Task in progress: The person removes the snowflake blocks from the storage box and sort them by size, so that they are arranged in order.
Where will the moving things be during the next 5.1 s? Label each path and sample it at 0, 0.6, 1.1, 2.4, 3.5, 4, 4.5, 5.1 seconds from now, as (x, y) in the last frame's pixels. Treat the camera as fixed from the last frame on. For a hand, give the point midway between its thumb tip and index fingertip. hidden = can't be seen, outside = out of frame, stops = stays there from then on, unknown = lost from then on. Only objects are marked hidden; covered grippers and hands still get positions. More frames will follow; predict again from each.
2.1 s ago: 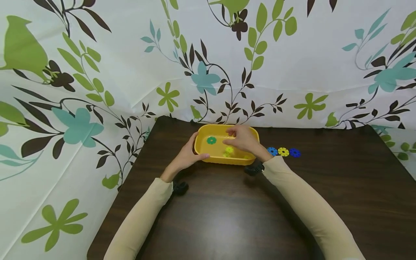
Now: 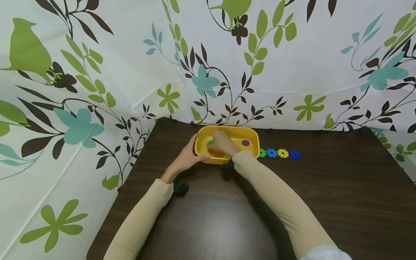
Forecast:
teal-green snowflake block: (211, 143) (216, 141) (227, 140) (266, 145) (306, 152) stops
right hand: (211, 147) (215, 146) (224, 143) (265, 147) (306, 154) (309, 154) (310, 153) (274, 141)

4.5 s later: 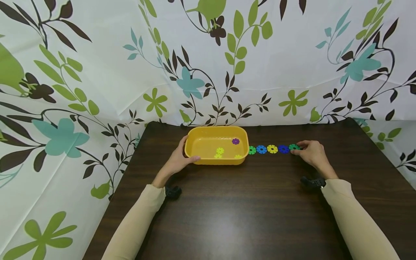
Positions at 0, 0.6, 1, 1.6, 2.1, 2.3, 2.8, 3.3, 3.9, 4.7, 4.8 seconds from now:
small lime-yellow snowflake block: (220, 150) (220, 150) (220, 150) (220, 150) (220, 150) (220, 150) (220, 150) (221, 151) (221, 149) (226, 143) (228, 143)
right hand: (297, 148) (261, 138) (233, 142) (219, 150) (218, 153) (219, 154) (219, 151) (219, 154) (220, 154) (224, 145) (225, 145)

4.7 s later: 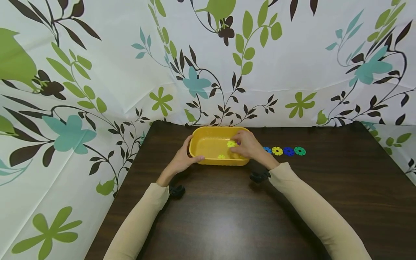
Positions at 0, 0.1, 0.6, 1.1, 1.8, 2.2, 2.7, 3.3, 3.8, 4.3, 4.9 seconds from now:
small lime-yellow snowflake block: (231, 144) (233, 144) (249, 142) (277, 144) (307, 148) (311, 150) stops
right hand: (229, 146) (230, 146) (249, 144) (277, 145) (309, 149) (313, 150) (314, 149) (293, 140) (256, 138) (236, 144) (236, 146)

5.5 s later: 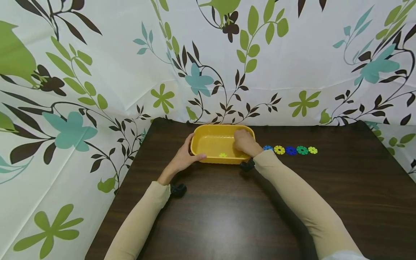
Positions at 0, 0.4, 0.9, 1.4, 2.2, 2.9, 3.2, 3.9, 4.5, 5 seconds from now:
small purple snowflake block: hidden hidden hidden hidden (234, 138) (247, 139) (260, 141) (294, 143) (319, 145) (323, 148)
right hand: (237, 144) (237, 145) (237, 145) (234, 147) (235, 144) (245, 141) (258, 143) (295, 145) (321, 147) (325, 149)

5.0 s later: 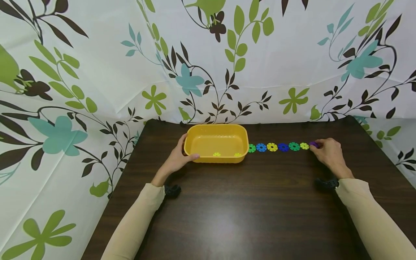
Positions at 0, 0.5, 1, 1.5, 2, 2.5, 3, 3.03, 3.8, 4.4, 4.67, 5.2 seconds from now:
small lime-yellow snowflake block: (237, 155) (237, 155) (237, 155) (237, 155) hidden hidden hidden hidden hidden (226, 147) (227, 143) (233, 139)
right hand: (315, 145) (316, 145) (301, 135) (263, 138) (234, 150) (234, 150) (234, 150) (234, 150) (230, 150) (227, 151) (228, 148) (232, 141)

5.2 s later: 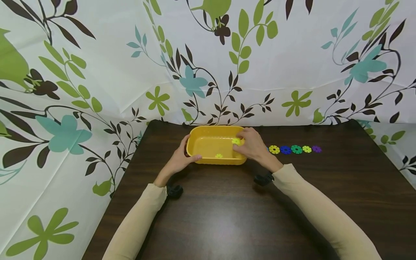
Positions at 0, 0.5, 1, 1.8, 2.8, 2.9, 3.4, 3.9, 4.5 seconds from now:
small lime-yellow snowflake block: (236, 141) (251, 140) (273, 141) (316, 145) (326, 148) stops
right hand: (234, 142) (250, 142) (273, 142) (318, 145) (330, 147) (331, 147) (311, 133) (250, 137) (218, 156)

